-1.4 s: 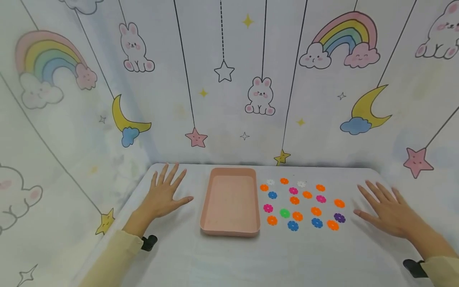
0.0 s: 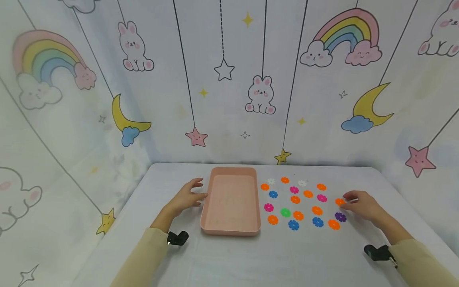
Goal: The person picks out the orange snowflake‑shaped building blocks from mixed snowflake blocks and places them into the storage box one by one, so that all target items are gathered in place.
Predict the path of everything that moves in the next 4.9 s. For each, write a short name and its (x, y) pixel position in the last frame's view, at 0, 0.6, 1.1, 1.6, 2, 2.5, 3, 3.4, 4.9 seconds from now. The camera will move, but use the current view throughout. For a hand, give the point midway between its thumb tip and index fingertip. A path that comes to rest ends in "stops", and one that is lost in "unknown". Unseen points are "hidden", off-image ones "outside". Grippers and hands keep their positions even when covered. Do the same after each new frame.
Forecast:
orange snowflake block: (340, 202) (340, 202) (342, 202) (331, 198) (318, 195) (303, 195) (289, 196) (277, 198) (223, 213)
right hand: (345, 203) (346, 204) (348, 201) (335, 199) (322, 196) (307, 196) (293, 197) (281, 199) (227, 213)

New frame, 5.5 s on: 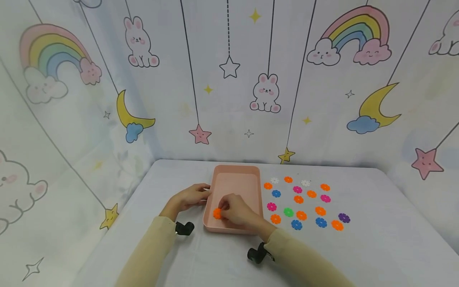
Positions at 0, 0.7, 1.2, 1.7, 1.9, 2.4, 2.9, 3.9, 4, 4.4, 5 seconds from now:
right hand: (222, 214) (225, 211) (248, 204) (281, 194) (297, 188) (328, 181) (330, 187) (329, 189) (330, 189) (333, 189) (322, 187)

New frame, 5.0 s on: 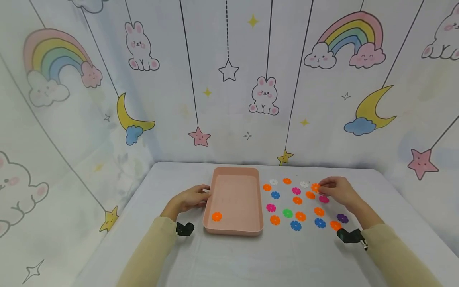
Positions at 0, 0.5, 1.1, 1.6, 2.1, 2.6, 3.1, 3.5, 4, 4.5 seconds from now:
orange snowflake block: (316, 188) (298, 187) (275, 192) (253, 200) (236, 208) (230, 214) (229, 218) stops
right hand: (320, 188) (303, 188) (280, 192) (257, 200) (240, 208) (232, 213) (232, 218) (234, 218) (255, 207) (288, 193)

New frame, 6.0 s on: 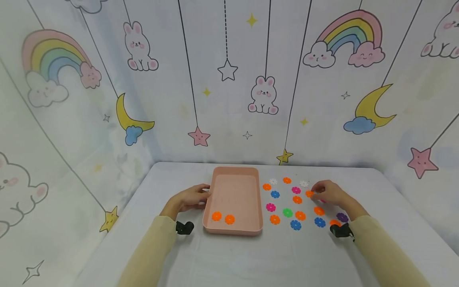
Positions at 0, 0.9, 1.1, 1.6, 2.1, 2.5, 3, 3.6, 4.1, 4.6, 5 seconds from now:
orange snowflake block: (310, 194) (303, 191) (296, 190) (279, 193) (259, 199) (247, 203) (239, 209) stops
right hand: (314, 195) (306, 190) (300, 190) (282, 193) (262, 199) (250, 203) (242, 208) (240, 209) (247, 205) (279, 200) (308, 198)

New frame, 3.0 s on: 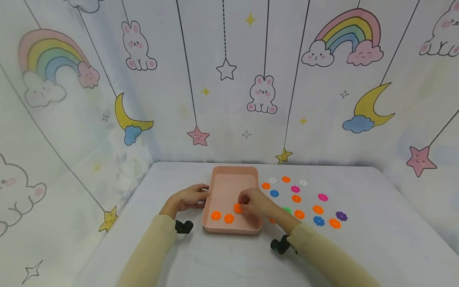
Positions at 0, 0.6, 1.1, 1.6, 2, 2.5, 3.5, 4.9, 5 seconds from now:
orange snowflake block: (318, 210) (318, 210) (318, 210) (318, 210) (318, 210) (318, 210) (319, 209) (293, 198) (287, 198)
right hand: (241, 207) (239, 208) (246, 204) (278, 199) (307, 197) (322, 208) (323, 211) (298, 199) (292, 199)

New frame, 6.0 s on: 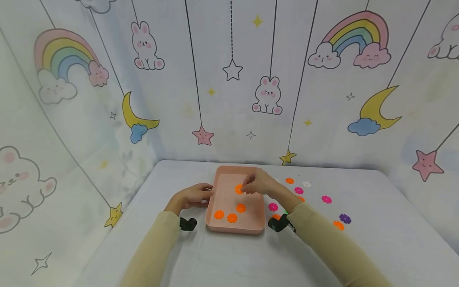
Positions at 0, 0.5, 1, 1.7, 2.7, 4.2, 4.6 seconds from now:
orange snowflake block: (240, 189) (233, 193) stops
right hand: (244, 190) (236, 194) (237, 195) (239, 195) (293, 198) (344, 226) (337, 219)

